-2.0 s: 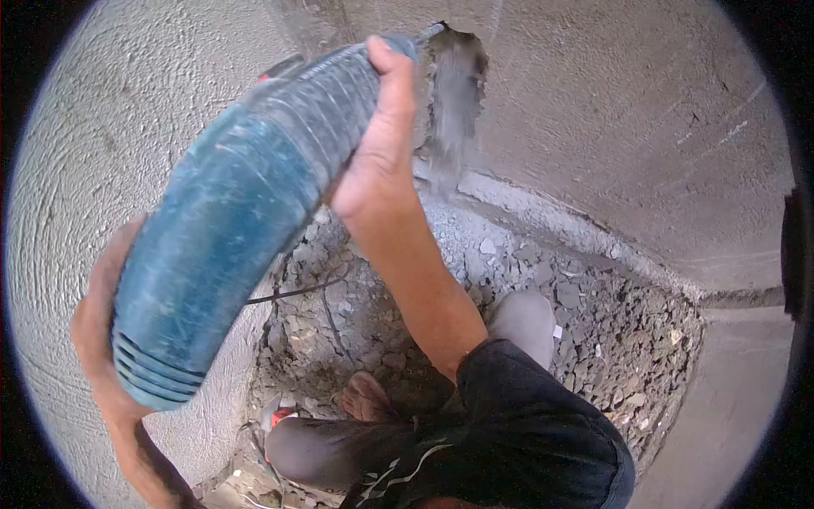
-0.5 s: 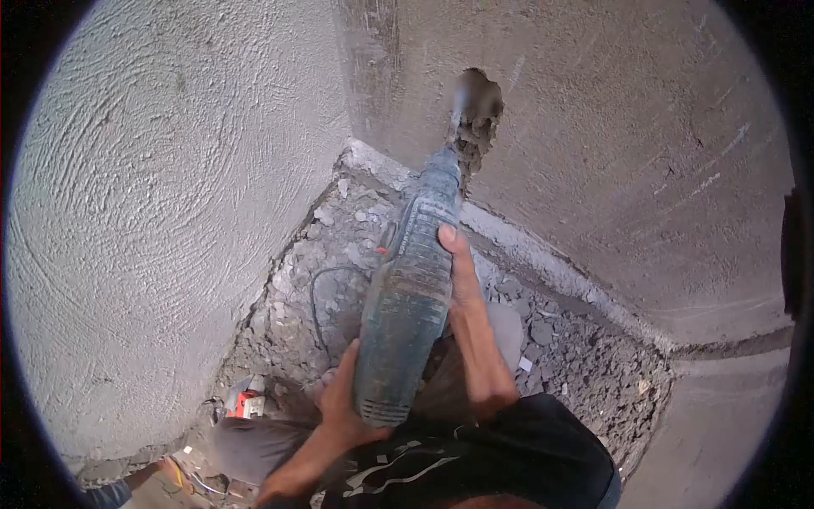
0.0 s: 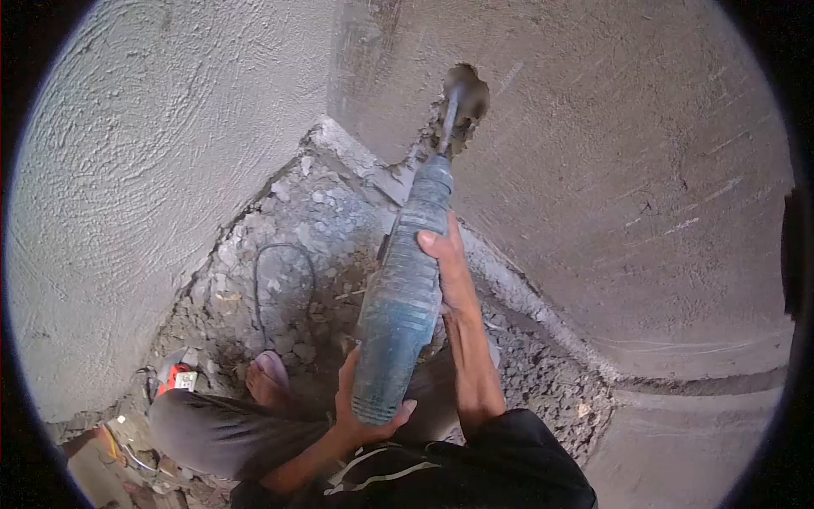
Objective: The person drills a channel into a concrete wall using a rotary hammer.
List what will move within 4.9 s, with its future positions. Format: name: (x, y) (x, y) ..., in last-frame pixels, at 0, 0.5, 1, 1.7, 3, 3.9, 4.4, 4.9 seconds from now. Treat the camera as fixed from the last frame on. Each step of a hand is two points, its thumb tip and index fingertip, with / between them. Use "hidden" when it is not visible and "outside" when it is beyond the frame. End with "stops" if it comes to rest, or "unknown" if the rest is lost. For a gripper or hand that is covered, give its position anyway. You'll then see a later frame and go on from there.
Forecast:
blue rotary hammer: (407, 277) (425, 254) (388, 236) (383, 298) (365, 259) (410, 260) (398, 265) (380, 265)
left hand: (412, 407)/(363, 350) (441, 389)/(401, 343) (395, 360)/(387, 344) (380, 403)/(353, 351) (300, 344)/(311, 312) (369, 331)/(384, 305) (359, 344)/(362, 302) (346, 353)/(329, 287)
right hand: (427, 234)/(423, 208) (436, 204)/(435, 191) (405, 182)/(423, 170) (425, 238)/(388, 240) (435, 216)/(385, 195) (461, 221)/(419, 193) (458, 205)/(414, 189) (431, 202)/(406, 198)

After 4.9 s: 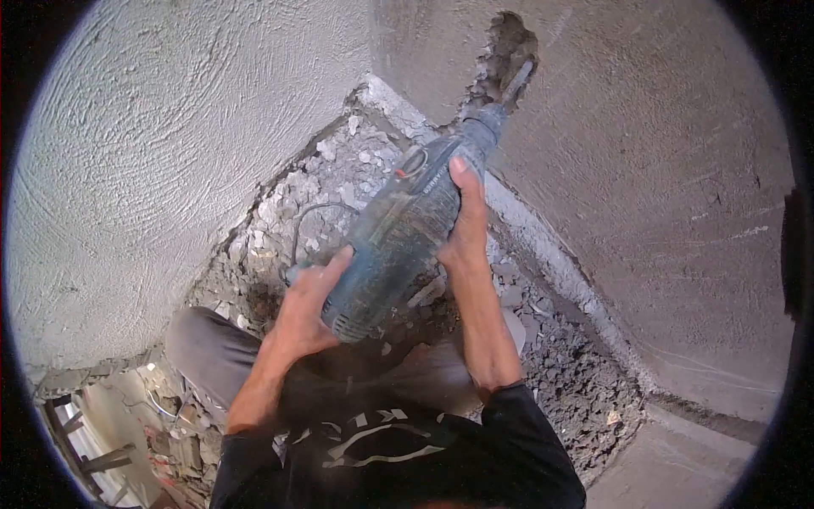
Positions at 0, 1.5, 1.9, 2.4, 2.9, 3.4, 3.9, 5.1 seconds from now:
blue rotary hammer: (401, 229) (358, 210) (374, 188) (318, 145) (293, 156) (298, 218) (326, 174) (299, 198)
left hand: (358, 323)/(343, 249) (320, 339)/(280, 255) (314, 313)/(298, 227) (259, 223)/(248, 158) (242, 232)/(236, 158) (257, 315)/(247, 254) (276, 264)/(255, 200) (224, 282)/(232, 222)
right hand: (462, 159)/(438, 155) (446, 130)/(382, 119) (455, 113)/(410, 113) (404, 78)/(355, 79) (386, 71)/(346, 81) (377, 114)/(342, 117) (408, 97)/(375, 94) (413, 131)/(362, 111)

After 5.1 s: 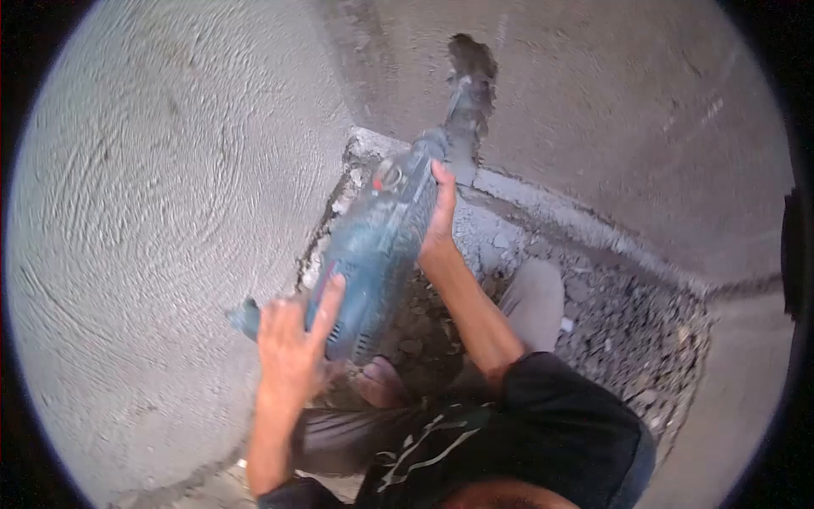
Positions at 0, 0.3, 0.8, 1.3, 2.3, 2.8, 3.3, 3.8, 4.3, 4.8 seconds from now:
blue rotary hammer: (379, 242) (403, 287) (445, 291) (438, 304) (451, 298) (446, 300) (449, 300) (474, 297) (464, 269) (488, 231)
left hand: (331, 337)/(339, 276) (369, 356)/(368, 288) (414, 355)/(428, 295) (446, 293)/(433, 243) (532, 89)/(501, 29) (536, 88)/(507, 27) (530, 117)/(503, 53) (478, 388)/(440, 324) (476, 379)/(434, 328) (502, 339)/(478, 287)
right hand: (440, 161)/(395, 159) (433, 228)/(404, 238) (468, 247)/(442, 254) (478, 255)/(451, 255) (487, 248)/(462, 256) (485, 249)/(461, 258) (485, 248)/(457, 258) (496, 231)/(465, 238) (489, 184)/(452, 189) (504, 161)/(465, 173)

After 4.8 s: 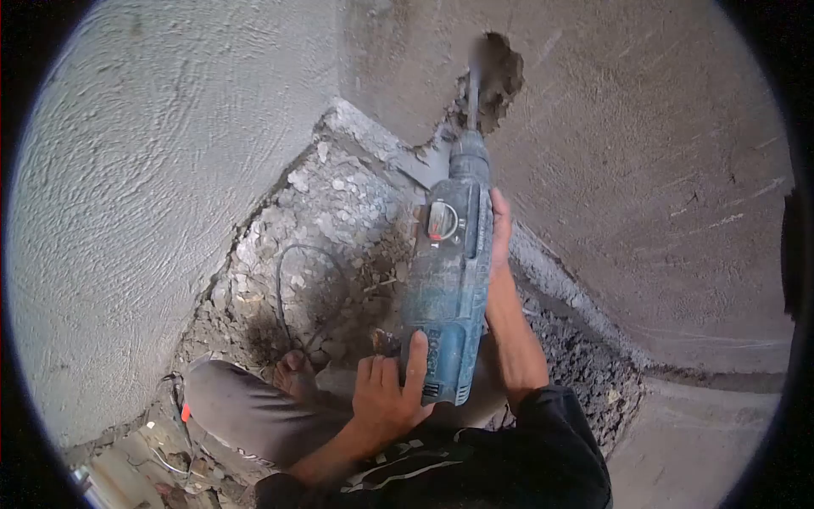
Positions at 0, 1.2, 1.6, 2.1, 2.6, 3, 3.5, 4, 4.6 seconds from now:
blue rotary hammer: (450, 270) (390, 264) (439, 272) (432, 245) (377, 215) (348, 247) (327, 277) (338, 257) (346, 233)
left hand: (433, 389)/(421, 335) (342, 404)/(327, 318) (423, 406)/(398, 348) (418, 375)/(388, 311) (312, 346)/(291, 256) (304, 353)/(279, 270) (286, 373)/(248, 309) (264, 354)/(250, 291) (259, 329)/(254, 268)
right hand: (494, 192)/(444, 192) (465, 176)/(402, 176) (496, 190)/(456, 191) (494, 165)/(460, 160) (455, 128)/(405, 130) (436, 147)/(380, 148) (395, 197)/(345, 192) (423, 192)/(361, 172) (422, 184)/(368, 164)

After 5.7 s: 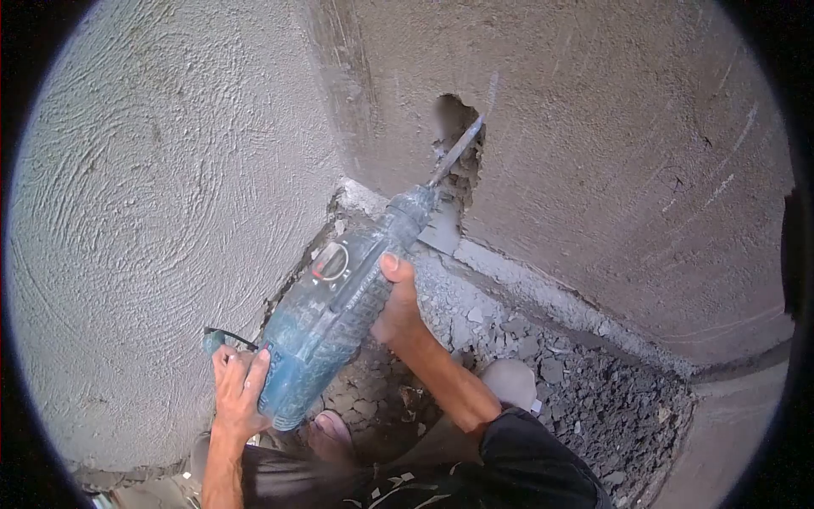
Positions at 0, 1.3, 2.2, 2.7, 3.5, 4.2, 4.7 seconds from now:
blue rotary hammer: (337, 303) (347, 307) (368, 314) (368, 311) (369, 304) (422, 325) (371, 342)
left hand: (275, 393)/(265, 351) (287, 401)/(270, 352) (323, 413)/(288, 357) (326, 405)/(300, 364) (320, 394)/(294, 354) (358, 410)/(362, 379) (353, 438)/(314, 391)
right hand: (383, 255)/(342, 246) (406, 244)/(351, 238) (442, 230)/(381, 229) (420, 249)/(372, 247) (426, 241)/(374, 244) (499, 213)/(442, 210) (422, 261)/(371, 261)

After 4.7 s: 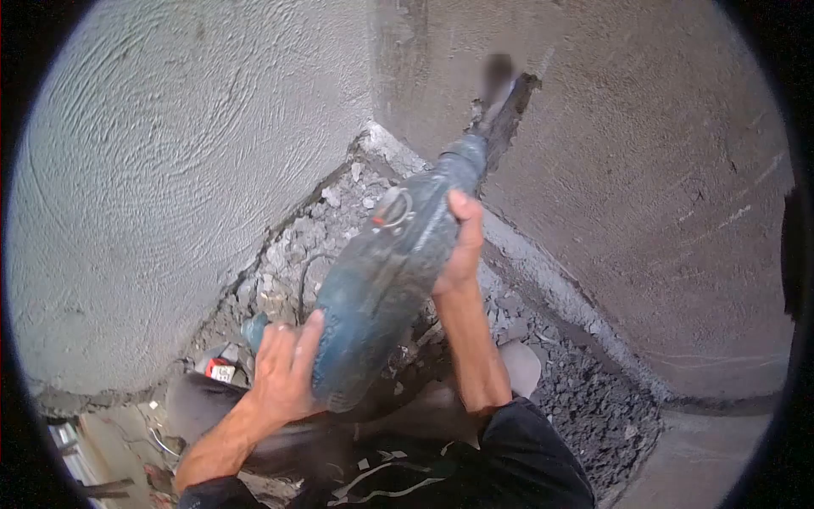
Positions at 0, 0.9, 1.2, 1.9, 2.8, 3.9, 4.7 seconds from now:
blue rotary hammer: (388, 267) (380, 243) (379, 218) (404, 237) (404, 261) (412, 256) (397, 236)
left hand: (342, 376)/(315, 311) (288, 348)/(309, 326) (270, 324)/(305, 300) (307, 342)/(343, 314) (336, 352)/(371, 324) (320, 338)/(318, 321) (274, 317)/(280, 283)
right hand: (460, 191)/(404, 184) (480, 182)/(399, 147) (479, 174)/(416, 125) (493, 177)/(420, 139) (479, 194)/(412, 172) (492, 183)/(431, 165) (514, 154)/(455, 130)

